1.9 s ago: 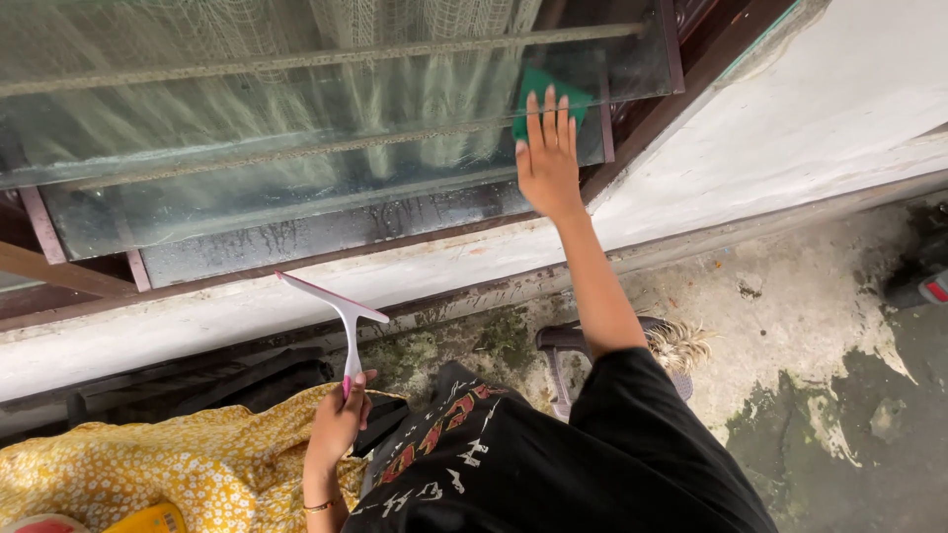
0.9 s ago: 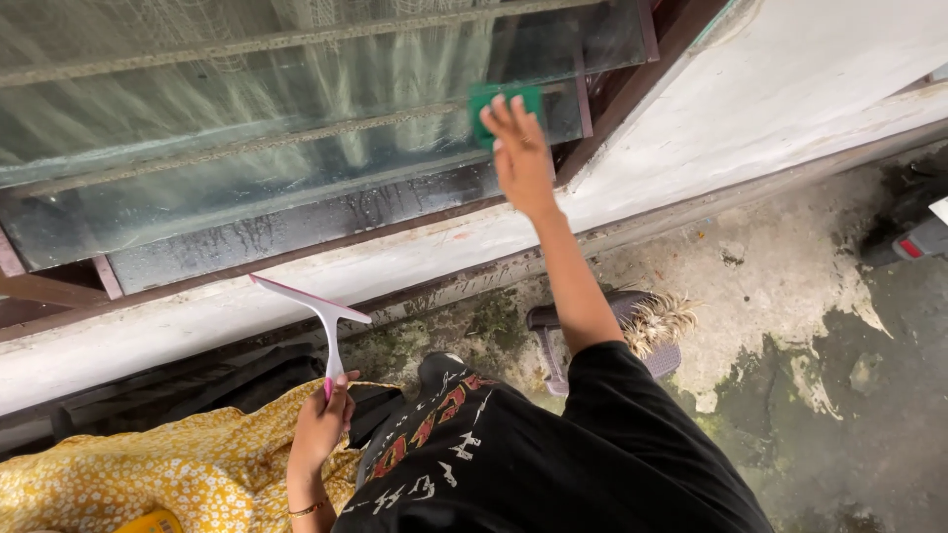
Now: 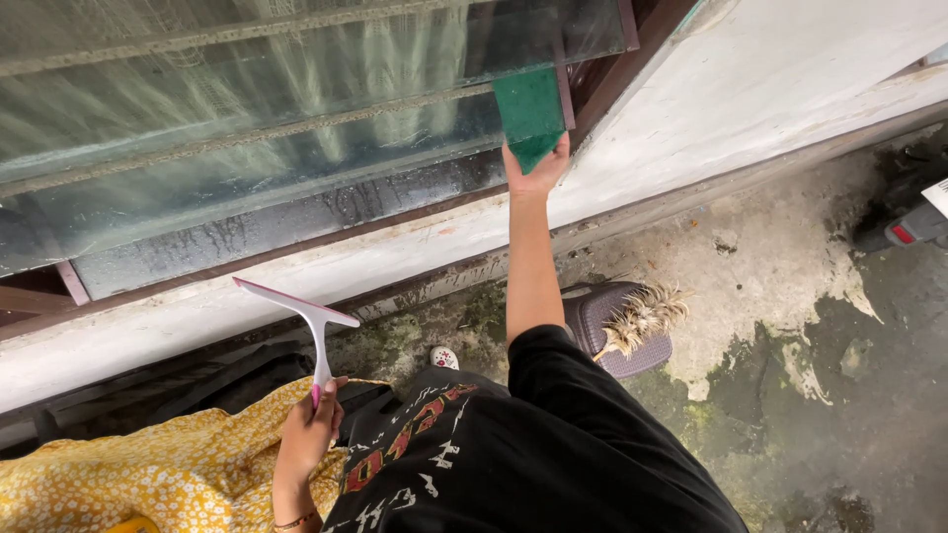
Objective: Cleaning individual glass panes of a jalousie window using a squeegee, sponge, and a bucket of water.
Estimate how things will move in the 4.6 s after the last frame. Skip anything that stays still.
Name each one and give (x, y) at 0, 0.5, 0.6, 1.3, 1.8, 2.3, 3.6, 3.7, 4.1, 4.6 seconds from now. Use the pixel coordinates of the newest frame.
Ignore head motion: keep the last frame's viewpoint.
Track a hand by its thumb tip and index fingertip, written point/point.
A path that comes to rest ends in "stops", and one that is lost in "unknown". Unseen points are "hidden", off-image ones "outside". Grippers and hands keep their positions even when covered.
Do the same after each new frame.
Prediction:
green scouring pad: (529, 114) (509, 108) (513, 130) (522, 114) (524, 92) (511, 124) (484, 101) (492, 114) (466, 136) (463, 147)
white and pink squeegee: (317, 329) (322, 326) (321, 325) (321, 326) (316, 335) (314, 338) (291, 361) (296, 359) (305, 356) (301, 353)
left hand: (333, 384)/(352, 387) (337, 383)/(356, 385) (338, 381)/(356, 381) (339, 383)/(357, 384) (336, 393)/(356, 392) (333, 393)/(353, 393) (312, 410)/(336, 409) (317, 409)/(339, 408) stops
right hand: (560, 135)/(551, 115) (540, 126)/(526, 108) (541, 141)/(530, 128) (547, 126)/(538, 107) (555, 110)/(544, 84) (528, 132)/(517, 115) (516, 101)/(498, 85) (523, 108)/(506, 97) (509, 142)/(492, 128) (501, 150)/(485, 145)

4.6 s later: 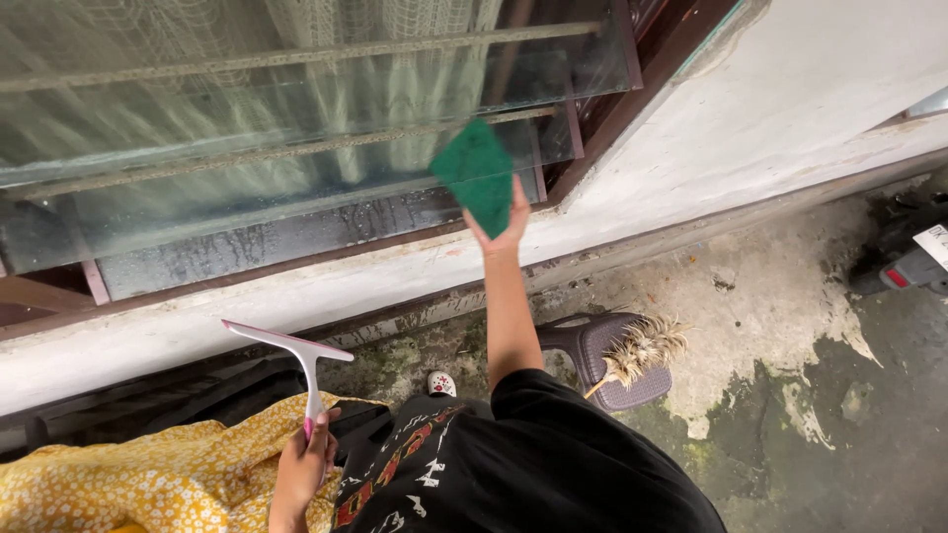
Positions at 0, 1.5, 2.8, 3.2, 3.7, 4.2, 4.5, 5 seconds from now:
green scouring pad: (476, 173) (347, 145) (230, 201) (218, 171) (114, 214) (95, 241) (86, 224) (140, 240)
white and pink squeegee: (308, 364) (295, 376) (245, 424) (225, 438) (222, 439) (215, 444) stops
left hand: (323, 415)/(344, 417) (307, 423)/(331, 423) (268, 464)/(297, 459) (250, 480)/(284, 472) (245, 483)/(281, 474) (242, 486)/(278, 474) stops
right hand: (511, 177)/(496, 172) (391, 143)/(352, 120) (260, 179)/(221, 169) (255, 156)/(213, 143) (151, 184)/(109, 184) (144, 200)/(109, 203) (120, 198)/(90, 204) (164, 199)/(135, 203)

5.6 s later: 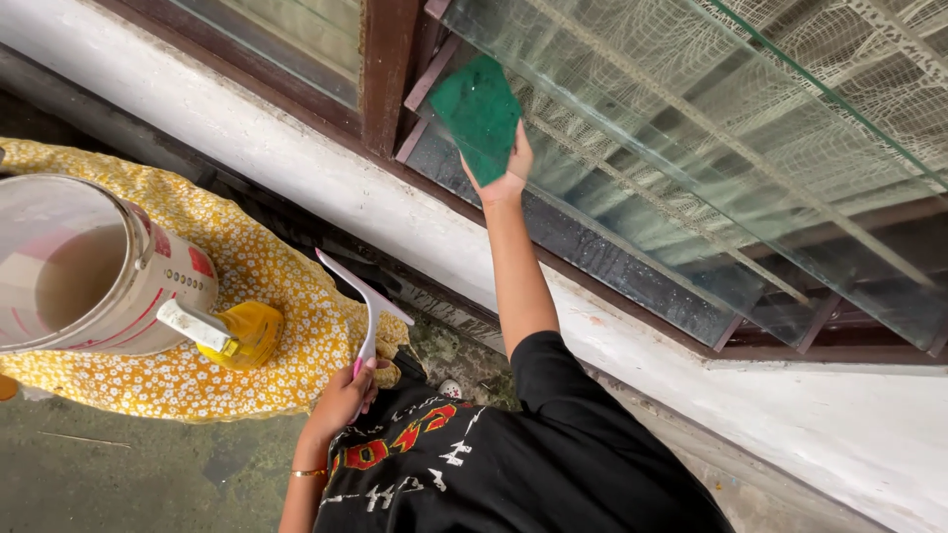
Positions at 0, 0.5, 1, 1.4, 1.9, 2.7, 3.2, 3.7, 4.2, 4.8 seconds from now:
green scouring pad: (477, 116) (471, 90) (486, 99) (545, 149) (662, 242) (802, 291) (677, 190) (787, 292) (473, 94) (219, 169)
white and pink squeegee: (373, 314) (372, 315) (374, 313) (375, 313) (379, 310) (443, 309) (456, 311) (451, 307) (424, 302) (399, 313)
left hand: (372, 359)/(390, 370) (370, 362)/(389, 371) (371, 360)/(390, 368) (373, 360)/(391, 368) (376, 358)/(392, 365) (433, 350)/(441, 364) (448, 351)/(452, 362) (443, 347)/(449, 362) (420, 351)/(431, 361) (405, 359)/(400, 391)
right hand: (506, 121)/(483, 110) (504, 87)/(478, 67) (526, 98)/(500, 73) (580, 156)/(562, 126) (696, 264)/(676, 225) (771, 293)/(796, 279) (630, 204)/(672, 178) (749, 292)/(785, 283) (444, 124)/(468, 74) (248, 173)/(194, 162)

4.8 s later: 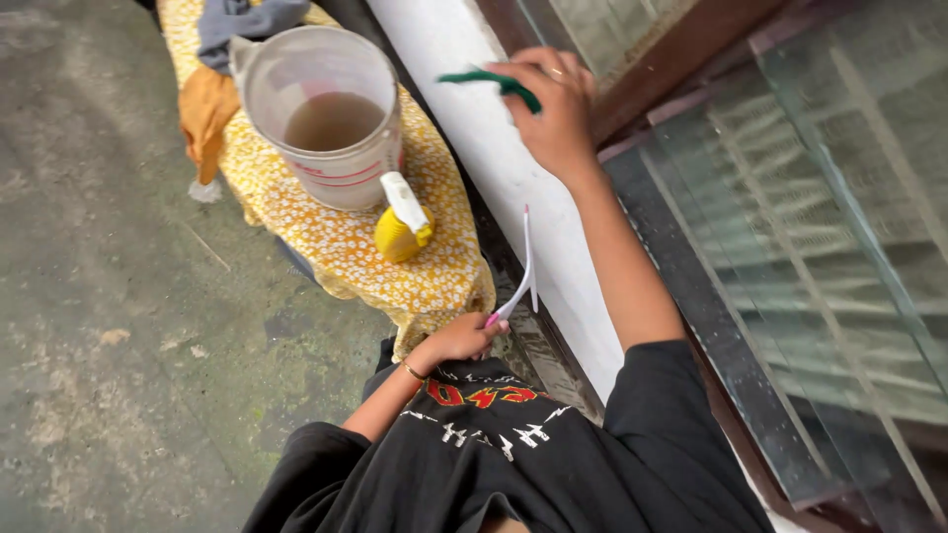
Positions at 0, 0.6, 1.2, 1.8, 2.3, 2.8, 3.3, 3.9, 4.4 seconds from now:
green scouring pad: (493, 84) (336, 62) (380, 94) (398, 97) stops
white and pink squeegee: (526, 281) (499, 279) (502, 277) (538, 272) (619, 279) (676, 267) (735, 270) (638, 229) (313, 179)
left hand: (509, 322)/(488, 346) (486, 322)/(467, 347) (489, 319)/(470, 345) (517, 319)/(527, 338) (597, 355)/(584, 383) (549, 307)/(563, 316) (537, 280)/(554, 288) (566, 313)/(598, 305) (347, 300)/(343, 254)
right hand: (512, 99)/(486, 69) (372, 62)/(330, 52) (437, 113)/(376, 76) (592, 258)/(584, 250) (597, 317)/(582, 308) (668, 322)/(696, 300) (725, 315)/(698, 284) (622, 281)/(598, 257) (451, 115)/(444, 122)

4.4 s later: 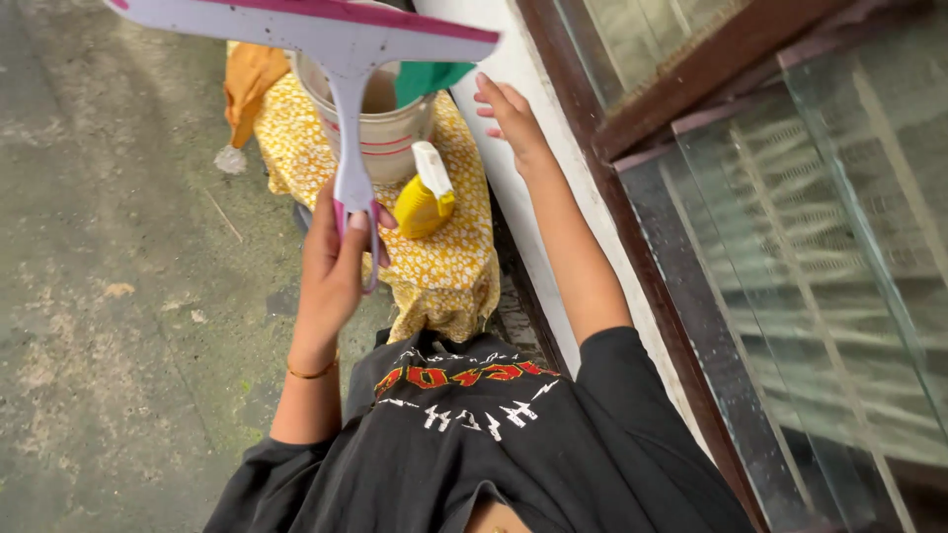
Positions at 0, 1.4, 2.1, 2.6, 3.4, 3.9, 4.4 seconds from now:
green scouring pad: (431, 78) outside (372, 38) (431, 36) (432, 65) (435, 57) (435, 57)
white and pink squeegee: (348, 92) (329, 43) (242, 19) (220, 57) (256, 109) (452, 162) (678, 418)
left hand: (361, 215)/(364, 174) (302, 103)/(322, 78) (235, 97)/(245, 66) (227, 143)/(234, 116) (256, 205)/(258, 164) (388, 237)/(429, 205) (625, 421)/(639, 402)
right hand: (482, 77)/(473, 90) (362, 34)/outside (409, 74)/(359, 41) (467, 17)/(457, 12) (458, 74)/(457, 86) (542, 172)/(523, 168) (651, 441)/(620, 419)

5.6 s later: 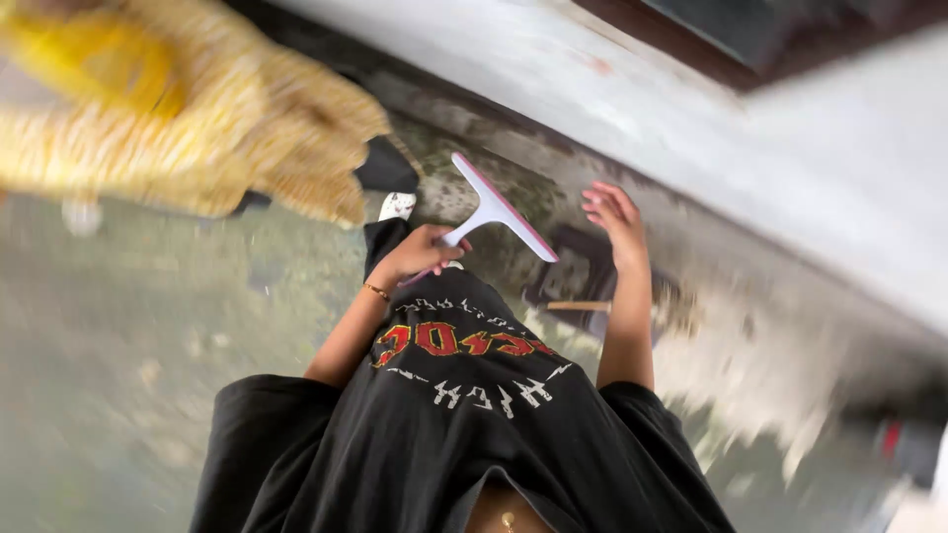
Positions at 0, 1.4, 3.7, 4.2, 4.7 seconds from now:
white and pink squeegee: (481, 218) outside (503, 142) (477, 14) outside
beige cloth: hidden outside (520, 183) (612, 29) outside
left hand: (463, 254)/(465, 251) outside (485, 186)/(500, 182) (444, 64)/(457, 86) (544, 10)/outside
right hand: (594, 197)/(595, 183) outside (576, 74)/(551, 97) (676, 50)/(637, 40) (587, 27)/outside

